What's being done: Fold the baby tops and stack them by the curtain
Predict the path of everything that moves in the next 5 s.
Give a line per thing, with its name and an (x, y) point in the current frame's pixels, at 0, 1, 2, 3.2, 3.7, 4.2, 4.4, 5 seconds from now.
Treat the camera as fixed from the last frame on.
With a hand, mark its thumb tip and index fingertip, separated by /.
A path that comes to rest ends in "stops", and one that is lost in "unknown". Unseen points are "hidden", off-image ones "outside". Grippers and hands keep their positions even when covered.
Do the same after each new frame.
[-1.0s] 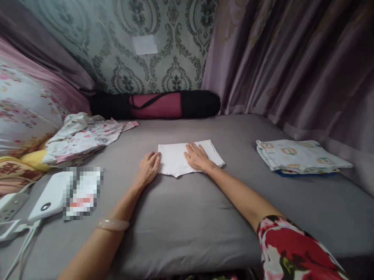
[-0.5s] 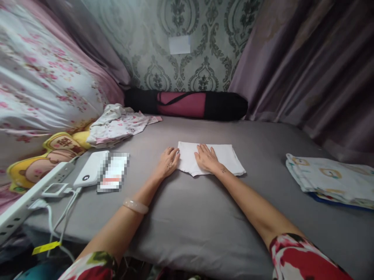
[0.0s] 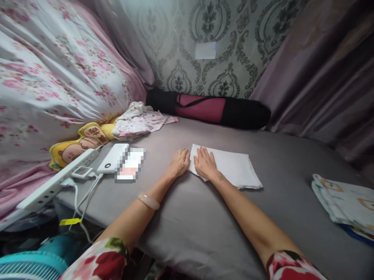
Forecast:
folded white baby top: (224, 167) (224, 167) (238, 171) outside (361, 195) stops
left hand: (189, 155)/(190, 152) (188, 153)/(187, 156) (218, 150)/(212, 148) (350, 207)/(333, 191) (324, 214)/(324, 210) (257, 185)/(254, 181) (217, 164)/(217, 167) (143, 135)/(141, 128)
right hand: (197, 156)/(200, 149) (247, 158)/(242, 158) (257, 169)/(253, 165) outside outside (268, 177)/(261, 174) (244, 171)/(238, 169) (211, 160)/(207, 159)

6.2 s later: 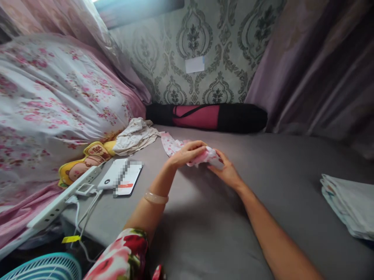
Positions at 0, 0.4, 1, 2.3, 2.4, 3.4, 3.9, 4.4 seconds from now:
pink heart-print baby top: (190, 153) (210, 165) (223, 176) (229, 169) (229, 169) (223, 174) (219, 175) (220, 175)
left hand: (207, 148)/(208, 152) (212, 160)/(212, 157) (217, 169)/(221, 168) (202, 159)/(205, 154) (206, 159)/(210, 155) (209, 168)/(212, 165) (207, 166)/(202, 170) (205, 167)/(209, 168)
right hand: (209, 165)/(211, 151) (233, 159)/(231, 159) (242, 172)/(240, 168) (242, 160)/(241, 162) (241, 160)/(241, 162) (232, 163)/(232, 167) (232, 164)/(234, 170) (232, 164)/(231, 167)

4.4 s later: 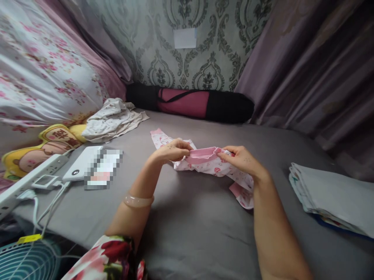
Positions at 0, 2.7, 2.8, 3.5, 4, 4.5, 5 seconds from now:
pink heart-print baby top: (205, 163) (220, 129) (230, 153) (237, 157) (219, 115) (220, 128) (235, 140)
left hand: (191, 156)/(194, 157) (198, 66)/(191, 70) (205, 84)/(200, 89) (216, 149)/(215, 146) (192, 66)/(192, 69) (187, 77)/(187, 81) (138, 57)/(141, 48)
right hand: (217, 153)/(216, 156) (292, 72)/(290, 81) (279, 84)/(275, 90) (282, 89)/(275, 95) (290, 88)/(290, 96) (294, 79)/(289, 89) outside

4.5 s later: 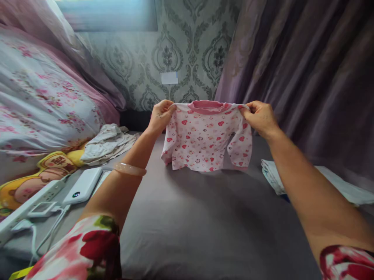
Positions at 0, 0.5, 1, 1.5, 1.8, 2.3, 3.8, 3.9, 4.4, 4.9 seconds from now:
pink heart-print baby top: (202, 138) (205, 139) (197, 200) (195, 197) (192, 188) (190, 177) (190, 168) (190, 168) (188, 172) (188, 172)
left hand: (175, 107)/(176, 109) (157, 106)/(155, 101) (169, 136)/(164, 137) (177, 154)/(174, 156) (178, 149)/(175, 151) (177, 145)/(175, 146) (216, 155)/(217, 151) (216, 155)/(216, 150) (219, 156)/(217, 150) (220, 156)/(217, 150)
right hand: (237, 106)/(238, 110) (277, 106)/(274, 101) (238, 136)/(239, 137) (215, 157)/(218, 158) (213, 152)/(215, 154) (210, 147)/(213, 148) (247, 159)/(249, 160) (251, 151)/(255, 154) (257, 154)/(257, 153) (252, 153)/(252, 154)

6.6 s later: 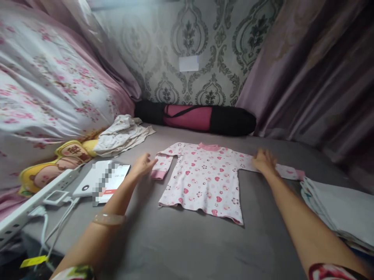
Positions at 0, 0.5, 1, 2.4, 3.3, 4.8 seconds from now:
left hand: (158, 159)/(153, 157) (162, 172)/(156, 172) (141, 147)/(144, 145) (182, 143)/(183, 143) (150, 145)/(152, 142) unknown
right hand: (253, 155)/(257, 149) (178, 148)/(177, 144) (177, 148)/(178, 143) (174, 154)/(177, 144) (174, 150)/(177, 144) (177, 149)/(180, 144)

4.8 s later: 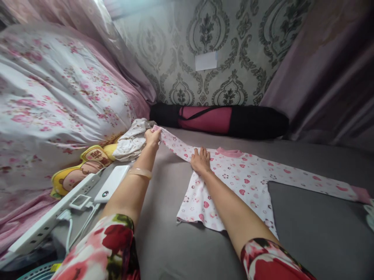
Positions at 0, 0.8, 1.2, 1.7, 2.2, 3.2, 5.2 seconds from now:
pink heart-print baby top: hidden (227, 190) (223, 189) (226, 192) (227, 194) (223, 191) (218, 192)
right hand: (193, 155)/(196, 149) (233, 152)/(220, 155) (223, 161)/(222, 158) (244, 158)/(244, 156) (249, 162)/(252, 157) (229, 164)/(236, 158) (326, 186)/(343, 184)

